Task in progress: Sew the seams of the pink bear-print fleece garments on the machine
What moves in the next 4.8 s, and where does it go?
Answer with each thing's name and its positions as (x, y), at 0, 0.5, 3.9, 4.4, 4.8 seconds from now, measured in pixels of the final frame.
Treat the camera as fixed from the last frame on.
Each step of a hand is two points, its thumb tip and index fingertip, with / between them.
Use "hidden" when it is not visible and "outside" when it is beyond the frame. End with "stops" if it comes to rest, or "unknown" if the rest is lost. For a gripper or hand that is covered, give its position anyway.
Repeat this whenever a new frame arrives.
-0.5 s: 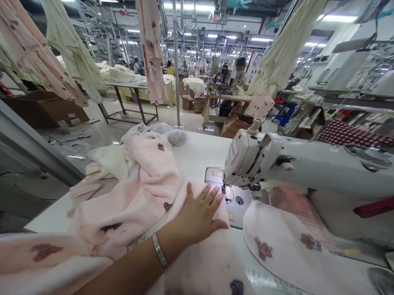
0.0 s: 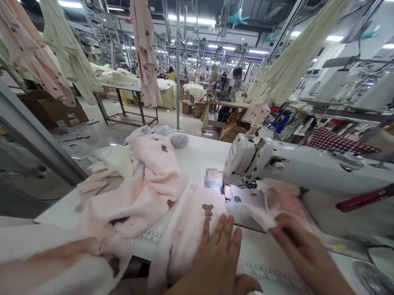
pink bear-print fleece garment: (142, 209) (146, 209) (155, 200) (156, 201) (159, 207)
small pink bear-print fleece panel: (265, 221) (246, 252) hidden hidden hidden
left hand: (255, 278)/(240, 228) (209, 227)/(211, 226) (232, 225)/(226, 204) (228, 214)/(225, 195) (236, 261)/(231, 225)

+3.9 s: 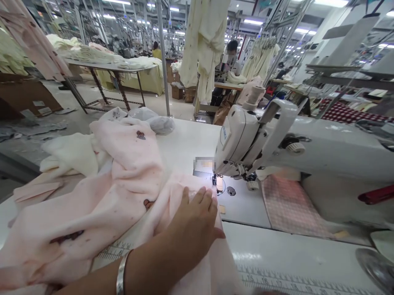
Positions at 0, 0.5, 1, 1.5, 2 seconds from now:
pink bear-print fleece garment: (123, 205) (127, 205) (129, 213) (135, 208) (148, 205)
left hand: (225, 227)/(218, 200) (220, 214)/(217, 189) (230, 275)/(224, 227) (215, 260)/(219, 222) (203, 189)/(210, 172)

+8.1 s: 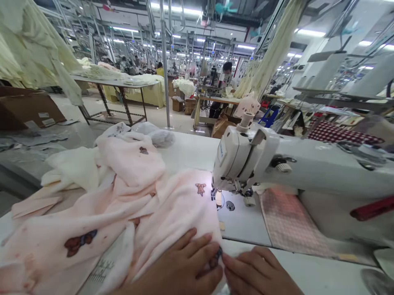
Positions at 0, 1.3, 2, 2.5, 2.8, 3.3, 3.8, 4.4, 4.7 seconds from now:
pink bear-print fleece garment: (142, 217) (115, 239) hidden outside (118, 231) (123, 225) (124, 229) (125, 234) (125, 218)
left hand: (212, 289)/(221, 271) (213, 215)/(210, 211) unknown

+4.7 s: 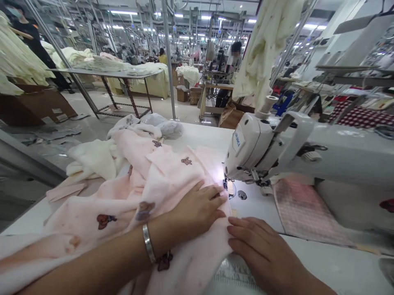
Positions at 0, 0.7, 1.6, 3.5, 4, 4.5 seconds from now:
pink bear-print fleece garment: (145, 205) (156, 192) (147, 186) (148, 180) (152, 178) (140, 197)
left hand: (224, 212)/(229, 199) (223, 199)/(225, 201) unknown
right hand: (242, 244)/(230, 244) (236, 232)/(225, 229) (146, 251)/(133, 222) unknown

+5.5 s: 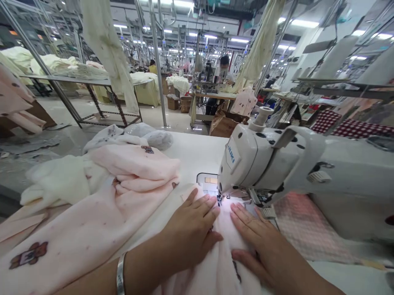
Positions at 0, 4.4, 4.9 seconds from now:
pink bear-print fleece garment: (126, 213) outside outside

